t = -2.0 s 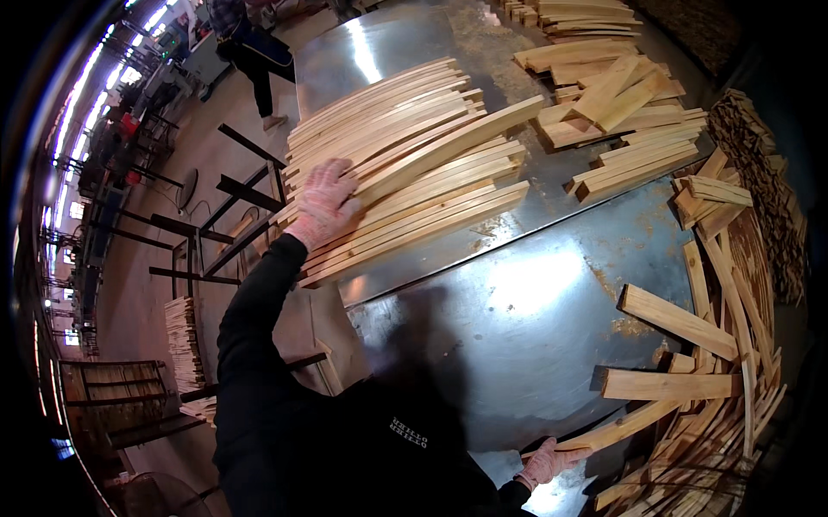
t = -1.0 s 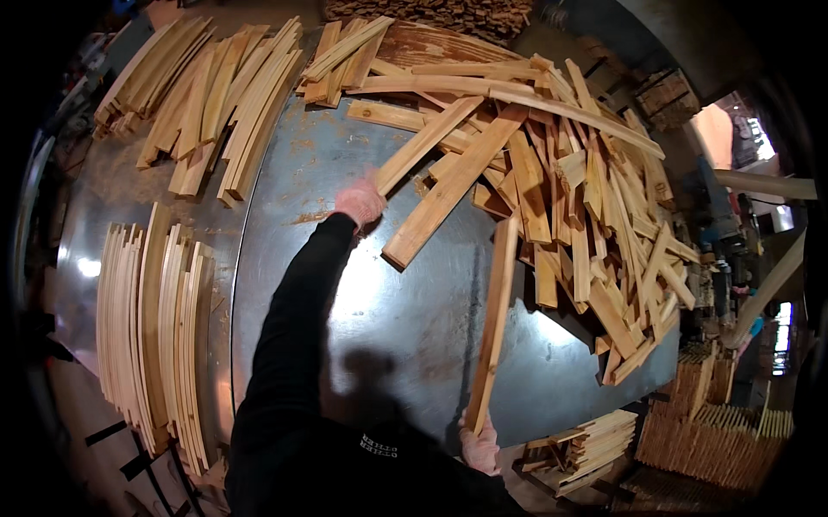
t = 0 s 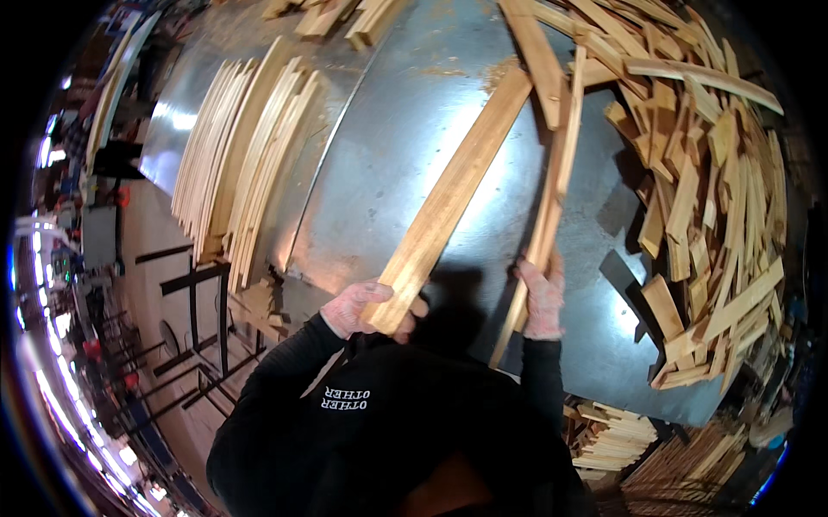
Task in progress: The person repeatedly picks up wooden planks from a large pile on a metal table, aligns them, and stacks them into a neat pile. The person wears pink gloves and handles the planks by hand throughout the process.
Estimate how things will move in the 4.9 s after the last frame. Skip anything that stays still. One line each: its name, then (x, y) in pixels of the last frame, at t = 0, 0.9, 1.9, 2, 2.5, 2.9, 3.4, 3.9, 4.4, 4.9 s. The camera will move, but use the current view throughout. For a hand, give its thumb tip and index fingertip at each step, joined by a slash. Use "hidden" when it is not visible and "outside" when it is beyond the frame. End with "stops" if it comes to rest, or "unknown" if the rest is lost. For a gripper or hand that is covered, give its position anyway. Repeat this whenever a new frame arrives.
narrow knotty wooden plank: (550, 213) (584, 155) (558, 217) (513, 196) (250, 154) (244, 145) (234, 160) (234, 160) (234, 160) hidden
wide wooden plank: (453, 194) outside hidden hidden hidden hidden hidden hidden hidden hidden
wide tan wooden plank: (533, 52) (521, 38) (437, 169) (427, 193) (427, 193) (439, 185) (421, 202) (379, 182) (304, 182) (292, 181)
reddish wooden plank: hidden hidden (577, 211) (546, 175) (450, 178) (432, 163) (411, 179) (212, 165) (212, 165) hidden
left hand: (388, 289)/(426, 284) outside (449, 238)/(433, 206) (496, 259)/(497, 220) (243, 229)/(229, 207) (236, 221)/(204, 191) (379, 244)/(383, 221) (387, 253)/(374, 229) (289, 261)/(288, 264) (300, 226)/(302, 214)
right hand: (525, 265)/(549, 242) (527, 114)/(562, 93) (531, 271)/(553, 253) (503, 236)/(525, 219) (446, 188)/(493, 176) (425, 198)/(473, 171) (433, 186)/(426, 186) (395, 186)/(413, 191) (304, 209)/(344, 178) (594, 213)/(649, 226)

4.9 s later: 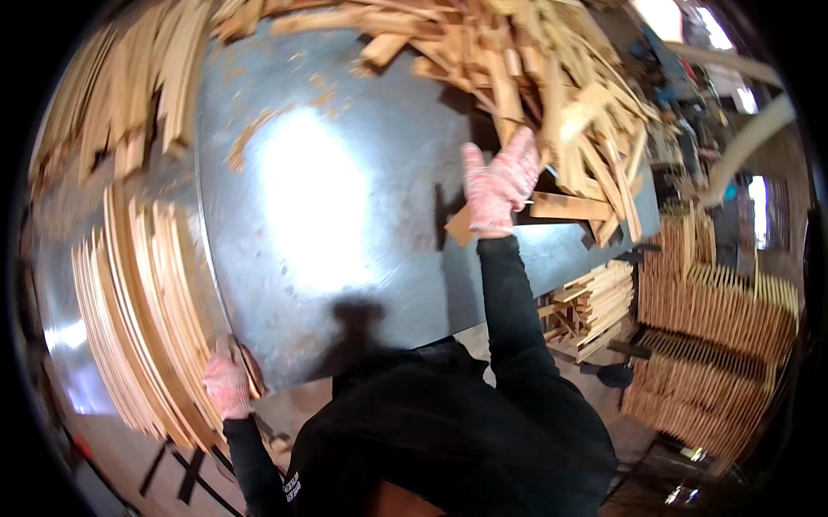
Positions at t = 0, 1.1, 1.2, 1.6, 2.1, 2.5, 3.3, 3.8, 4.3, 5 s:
dark-streaked wooden plank: (505, 90) (417, 274) (412, 281) (392, 281) (294, 250) (245, 230) (291, 290) (273, 248) (333, 243) (313, 275)
reddish wooden plank: hidden (541, 214) (536, 243) (460, 181) (295, 203) (290, 191) (200, 142) hidden hidden hidden
yellowish wooden plank: hidden hidden (544, 220) (490, 180) (358, 222) (326, 190) (334, 205) (345, 211) (316, 242) (337, 282)
left hand: (240, 344)/(234, 333) (368, 298)/(408, 269) (358, 307)/(408, 271) (383, 314)/(395, 292) (332, 272)/(324, 264) (291, 265)/(273, 257) (245, 217)/(248, 216) (319, 283)/(270, 265) (351, 263)/(330, 256) (315, 294)/(307, 276)
right hand: (468, 162)/(518, 143) (566, 220)/(568, 187) (562, 235)/(560, 199) (491, 204)/(483, 171) (431, 298)/(437, 249) (355, 260)/(356, 217) (363, 255)/(382, 203) (377, 247)/(365, 236) (416, 241)/(426, 195) (455, 278)/(416, 233)

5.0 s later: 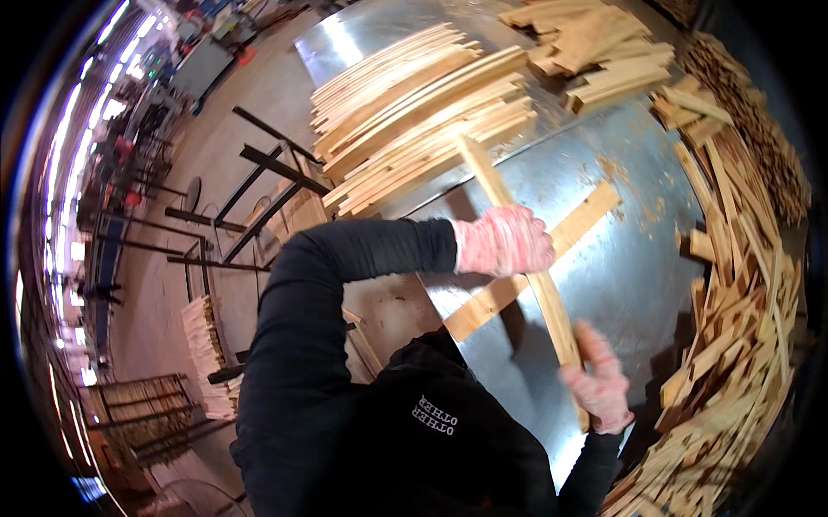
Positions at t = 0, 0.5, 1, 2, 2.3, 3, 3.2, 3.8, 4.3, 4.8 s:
dark-streaked wooden plank: (550, 246) (550, 246) (568, 280) (551, 279) stops
yellowish wooden plank: (533, 271) (430, 102) hidden hidden hidden hidden hidden hidden hidden hidden
pale wooden board: hidden hidden hidden (610, 438) (603, 448) (583, 417) (576, 398) (557, 272) (560, 251) (555, 257)
tan wooden board: hidden hidden hidden (570, 464) (587, 460) (576, 426) (576, 404) (566, 262) (566, 256) (561, 267)
knotty wooden board: hidden hidden hidden (610, 499) (584, 480) (565, 443) (573, 423) (542, 305) (550, 282) (555, 282)
light wooden plank: hidden hidden hidden outside outside outside outside (640, 324) stops
brown wooden plank: hidden hidden hidden outside outside outside outside (644, 348) (656, 374) (556, 308)
left hand: (521, 253)/(537, 242) (411, 126)/(409, 101) (579, 288)/(587, 271) (571, 460)/(575, 443) (562, 468)/(559, 456) (563, 436)/(558, 425) (565, 422)/(563, 405) (559, 290)/(536, 262) (542, 292)/(523, 238) (544, 298)/(534, 243)
right hand: (575, 370)/(598, 322) (667, 363)/(688, 356) (661, 424)/(668, 421) (583, 495)/(600, 506) (549, 488)/(563, 488) (582, 516)/outside outside (608, 374)/(625, 362) (624, 388)/(622, 377) (541, 310)/(532, 297)

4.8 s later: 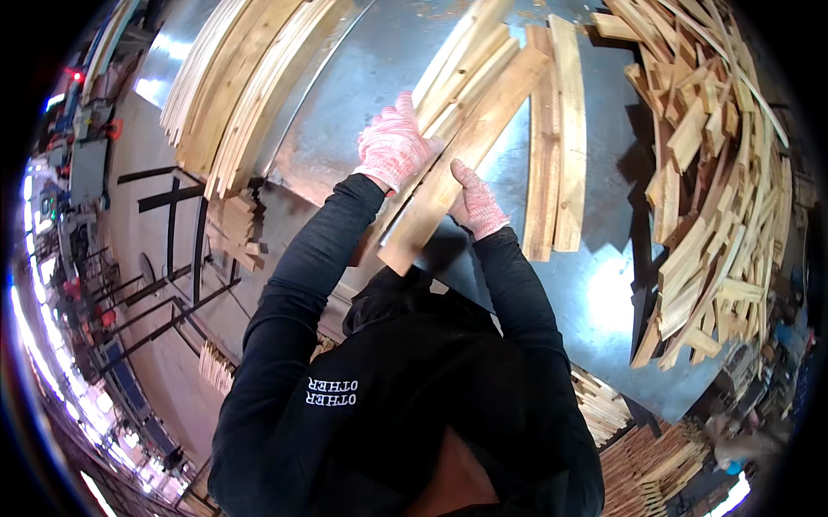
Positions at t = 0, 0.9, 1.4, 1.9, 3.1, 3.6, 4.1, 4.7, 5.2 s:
dark-streaked wooden plank: (543, 142) (543, 142) (556, 109) (471, 115) (374, 104) hidden hidden hidden hidden
pale wooden board: (420, 103) (411, 116) (411, 116) (429, 92) (340, 91) (336, 81) (318, 103) (265, 102) hidden
tan wooden board: (437, 110) (421, 124) (421, 124) (437, 101) (351, 95) (349, 83) (332, 102) (276, 103) hidden
knotty wooden board: (442, 129) (430, 133) (430, 133) (448, 111) (362, 101) (361, 85) (346, 101) (288, 105) hidden
light wooden plank: (571, 136) (574, 123) (565, 125) (482, 122) (490, 115) (446, 134) (446, 134) (453, 144) (420, 135)
brown wooden plank: (466, 155) (496, 77) hidden hidden hidden hidden hidden hidden hidden
left hand: (445, 153)/(403, 105) (454, 174)/(455, 160) (429, 19)/outside (439, 147)/(394, 104) (335, 155)/(320, 127) (344, 174)/(314, 125) (314, 176)/(318, 169) (289, 179)/(272, 164) (242, 200)/(226, 213)
right hand: (459, 167)/(445, 160) (522, 214)/(572, 189) (526, 217)/(565, 190) (441, 208)/(455, 197) (446, 161)/(465, 136) (355, 139)/(363, 133) (325, 136)/(380, 104) (424, 119)/(461, 97) (404, 131)/(415, 113)

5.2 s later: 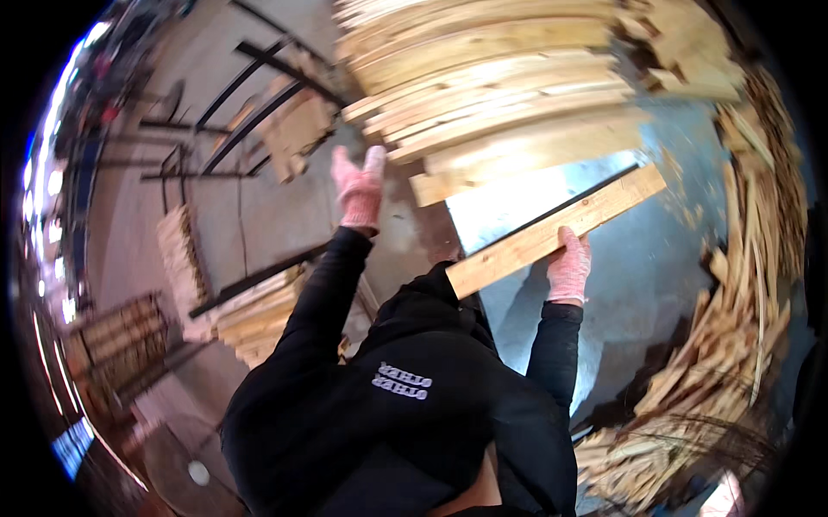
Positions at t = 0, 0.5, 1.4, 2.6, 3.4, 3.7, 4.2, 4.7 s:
light wooden plank: (559, 230) (527, 176) (544, 165) (579, 270) hidden hidden hidden hidden
thin pale wooden slat: (530, 158) (530, 158) (370, 135) hidden hidden hidden hidden hidden
bundle of long wooden planks: hidden hidden hidden hidden (491, 69) (486, 71) (483, 32) (484, 19)
row of aligned wooden planks: (485, 65) (485, 65) (485, 65) (485, 65) (485, 65) (485, 65) (485, 65) (469, 47)
left hand: (379, 150)/(345, 142) (386, 147)/(390, 149) (203, 199)/(215, 186) (579, 288)/(572, 259) (463, 38)/(445, 29) (469, 50)/(458, 28) (445, 46)/outside (429, 50)/outside
right hand: (561, 227)/(573, 214) (534, 163)/(536, 153) (545, 155)/(553, 144) (566, 297)/(587, 283) (469, 68)/(532, 91) (457, 70)/(518, 94) (528, 121)/(574, 140) (538, 152)/(548, 162)

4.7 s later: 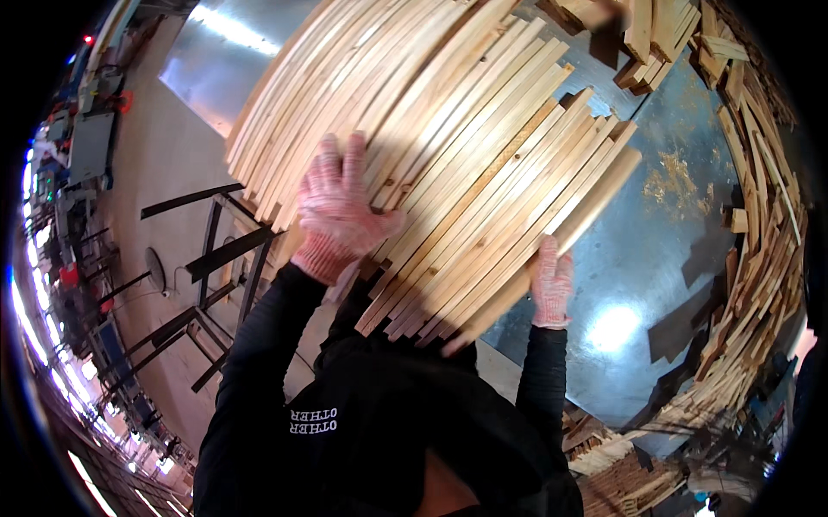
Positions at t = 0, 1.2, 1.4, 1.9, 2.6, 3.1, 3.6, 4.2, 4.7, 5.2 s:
bundle of long wooden planks: (414, 110) (285, 97) (285, 97) (285, 97) (265, 69) (241, 129) (166, 336) (242, 226) (251, 245) (251, 245)
long golden wooden plank: (466, 207) (333, 125) (258, 142) (253, 79) (233, 75) hidden hidden hidden hidden hidden
row of aligned wooden planks: (420, 162) (300, 73) (300, 73) (300, 73) (300, 73) (300, 73) (300, 73) (300, 73) (293, 73) (318, 86)
left hand: (386, 208)/(350, 128) (222, 225)/(224, 218) (235, 228)/(272, 219) (240, 227)/(198, 206) (245, 77)/(236, 67) (247, 142)/(240, 122) (190, 349)/(194, 338) (259, 249)/(257, 238) (151, 137)/(143, 122) (193, 71)/(194, 76)
right hand: (546, 242)/(556, 230) (414, 22)/outside (394, 4)/outside (334, 84)/(353, 61) (325, 38)/(338, 13) (243, 105)/(283, 59) (189, 335)/(166, 306) (249, 314)/(238, 304) (411, 162)/(445, 159) (349, 133)/(393, 123)

